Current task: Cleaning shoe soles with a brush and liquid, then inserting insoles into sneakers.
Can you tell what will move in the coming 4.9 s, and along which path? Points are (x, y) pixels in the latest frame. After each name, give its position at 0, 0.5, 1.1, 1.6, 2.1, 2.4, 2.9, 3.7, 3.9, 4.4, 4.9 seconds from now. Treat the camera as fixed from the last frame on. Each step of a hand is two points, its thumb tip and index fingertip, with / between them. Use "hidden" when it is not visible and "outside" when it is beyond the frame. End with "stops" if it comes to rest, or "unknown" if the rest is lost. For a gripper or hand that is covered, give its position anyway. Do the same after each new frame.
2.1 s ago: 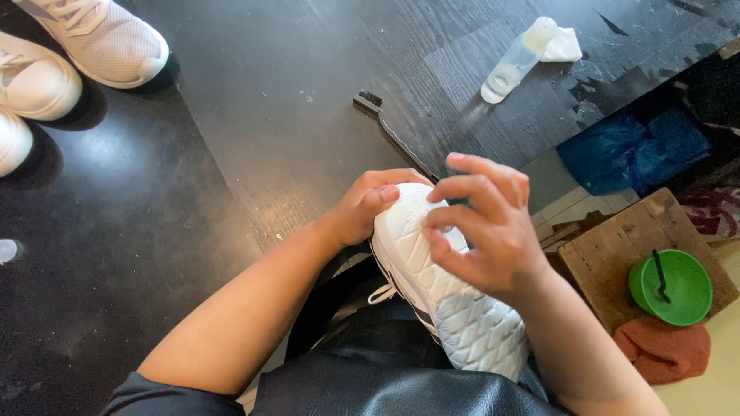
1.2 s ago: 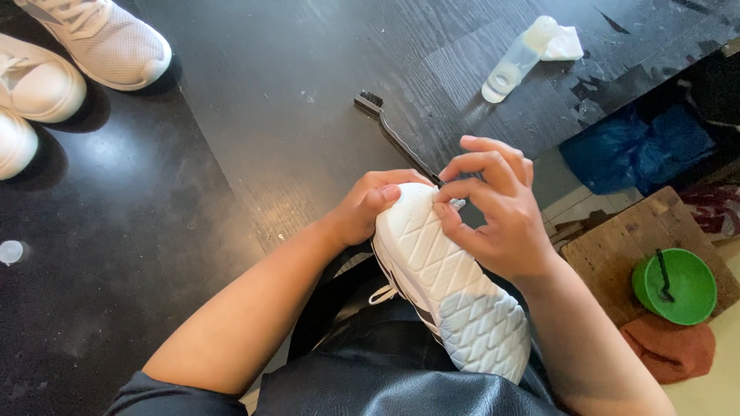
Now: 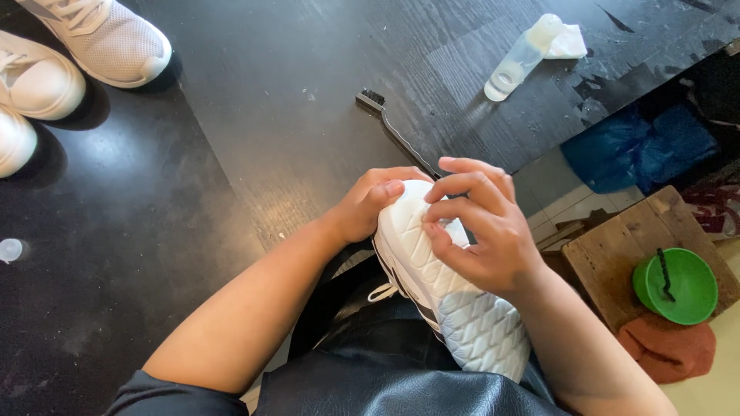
white mesh sneaker: (449, 283) (448, 280) (449, 282) (455, 285) (434, 278) (435, 278) (434, 283) (437, 274) stops
small white tissue wad: hidden hidden (449, 222) hidden hidden hidden (441, 245) hidden hidden hidden (434, 171)
left hand: (404, 185)/(433, 198) (406, 181)/(434, 196) (408, 181)/(436, 197) (408, 243)/(448, 192) (388, 190)/(425, 184) (394, 187)/(420, 191) (391, 189)/(422, 191) stops
right hand: (430, 222)/(429, 224) (433, 216)/(435, 220) (434, 219)/(437, 221) (439, 231)/(435, 228) (418, 216)/(417, 216) (427, 195)/(424, 200) (405, 234)/(405, 234) (426, 198)/(425, 201) (417, 212)/(418, 218) (421, 202)/(423, 206) (439, 175)/(436, 181)

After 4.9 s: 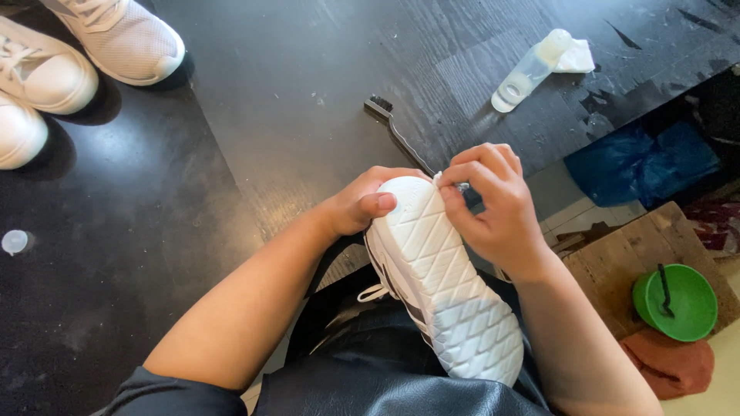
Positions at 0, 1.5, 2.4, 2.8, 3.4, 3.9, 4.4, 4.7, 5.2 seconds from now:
white mesh sneaker: (442, 281) (436, 289) (393, 142) (431, 143) (481, 133) (435, 130) (360, 212) (354, 218) (349, 212)
small white tissue wad: (441, 179) hidden hidden hidden hidden (529, 101) stops
left hand: (398, 200)/(433, 198) (405, 198)/(436, 201) (230, 106)/(306, 67) (264, 120)/(329, 86) (327, 126)/(385, 75) (267, 55)/(267, 5) (339, 151)/(326, 161) (350, 185)/(340, 161) (335, 148)/(323, 147)
right hand: (445, 183)/(442, 188) (419, 259)/(416, 260) (419, 149)/(417, 138) (496, 142)/(467, 120) (658, 105)/(534, 79) (494, 237)/(531, 179) (382, 299)/(350, 274) (374, 220)/(385, 217) (342, 132)/(354, 56)

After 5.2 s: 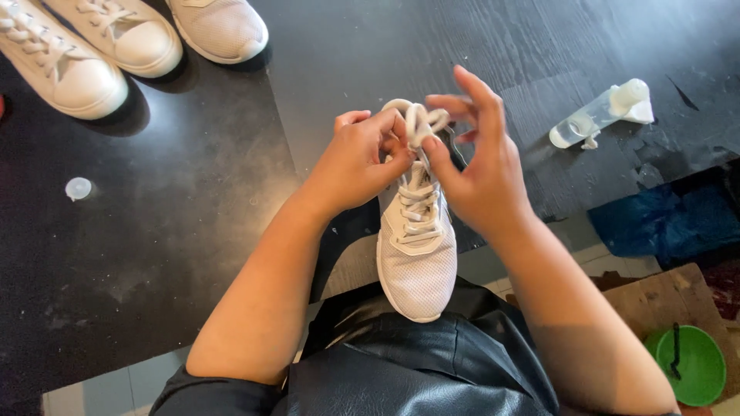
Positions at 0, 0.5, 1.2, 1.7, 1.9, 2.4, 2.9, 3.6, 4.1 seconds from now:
white mesh sneaker: (416, 217) (408, 221) (415, 212) (422, 213) (395, 223) (403, 222) (384, 222) (390, 203) (316, 23)
left hand: (410, 154)/(400, 151) (403, 150)/(410, 114) (402, 146)/(405, 151) (436, 177)/(421, 177) (426, 178)/(403, 176) (432, 191)/(426, 184) (413, 166)/(418, 168) (385, 130)/(398, 128) outside
right hand: (429, 140)/(463, 73) (414, 182)/(411, 165) (446, 174)/(442, 140) (435, 182)/(435, 129) (429, 199)/(426, 144) (458, 130)/(446, 136) (421, 209)/(427, 166) (404, 176)/(417, 118) (366, 134)/(391, 80)

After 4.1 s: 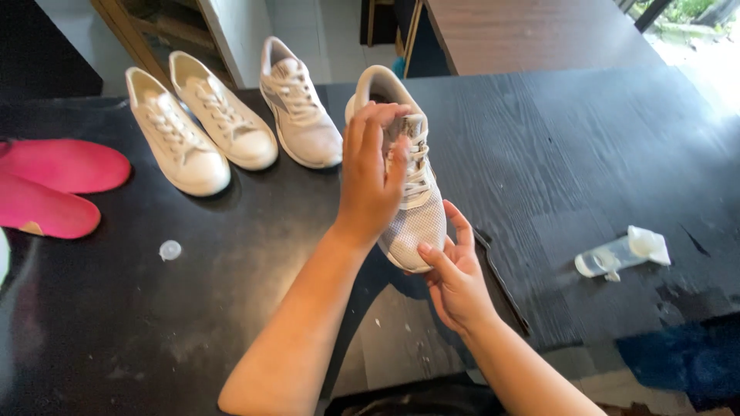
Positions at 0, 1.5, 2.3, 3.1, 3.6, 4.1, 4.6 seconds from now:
white mesh sneaker: (407, 173) (354, 107) stops
black running sneaker: hidden outside outside outside (117, 325) (351, 299) (383, 261)
black running sneaker: hidden outside outside outside outside (392, 224) (451, 223)
left hand: (402, 136)/(406, 111) outside outside outside (63, 310)/(36, 306) (350, 257)/(356, 233) (402, 214)/(402, 194)
right hand: (422, 246)/(445, 205) (175, 304)/(153, 293) (7, 408)/outside (22, 362)/(16, 334) outside (414, 265)/(408, 245) (435, 243)/(432, 231)

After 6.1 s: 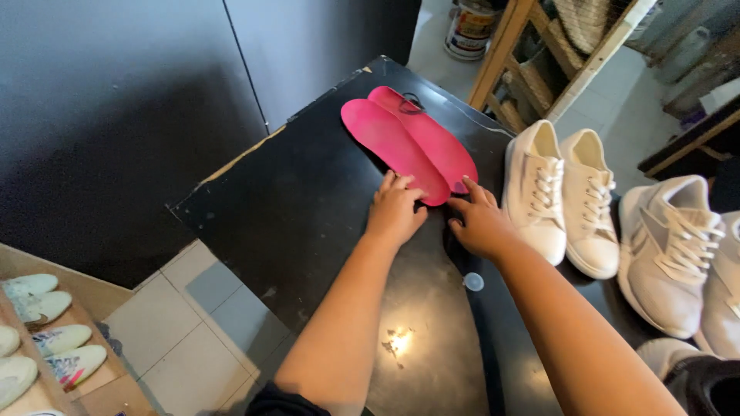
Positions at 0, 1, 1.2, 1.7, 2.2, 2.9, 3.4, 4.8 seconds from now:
pink insole: (393, 150) (395, 166) (402, 179) (453, 275) outside outside outside outside
pink insole: (430, 136) (425, 140) (415, 148) (481, 257) outside outside outside outside
bundle of black shoelaces: (410, 104) (410, 104) (410, 104) (410, 104) (450, 221) (496, 401) hidden hidden
left hand: (424, 209)/(427, 197) (409, 190)/(404, 153) (406, 193)/(405, 151) (388, 173)/(408, 181) (459, 236)/(458, 212) (526, 398)/(525, 360) outside/(527, 413) outside
right hand: (449, 222)/(449, 204) (449, 187)/(457, 181) (454, 209)/(439, 188) (492, 316)/(494, 303) outside outside outside outside

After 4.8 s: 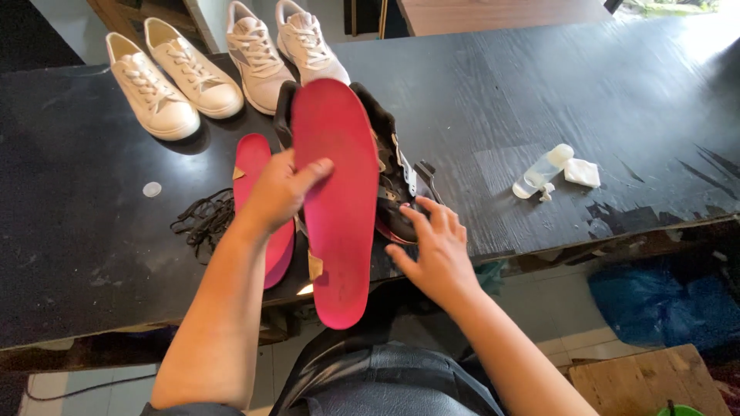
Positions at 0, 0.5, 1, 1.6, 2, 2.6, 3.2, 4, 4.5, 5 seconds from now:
black running sneaker: (287, 116) (287, 116) (287, 116) (287, 116) (287, 116) (353, 207) (404, 226) (433, 331) (450, 316) (461, 288)
black running sneaker: (393, 173) (398, 193) (418, 209) (426, 170) (428, 171) (387, 146) stops
pink insole: (336, 199) (331, 199) (358, 244) (376, 221) (356, 223) (296, 250) (427, 282) (439, 239) (459, 232) (513, 261)
left hand: (327, 164)/(331, 169) (315, 157)/(313, 171) (354, 206)/(327, 213) (364, 189)/(363, 212) (353, 192)/(342, 204) (317, 217)/(288, 215) (415, 277)/(406, 267) (412, 186)/(415, 195) (438, 192)/(437, 202) (463, 276)/(457, 266)
right hand: (393, 250)/(403, 212) (399, 266)/(413, 240) (429, 274)/(459, 242) (444, 221)/(468, 183) (410, 259)/(419, 214) (442, 193)/(449, 175) (469, 222)/(489, 201) (506, 203)/(505, 192) (466, 290)/(509, 229) (548, 350)/(527, 300)

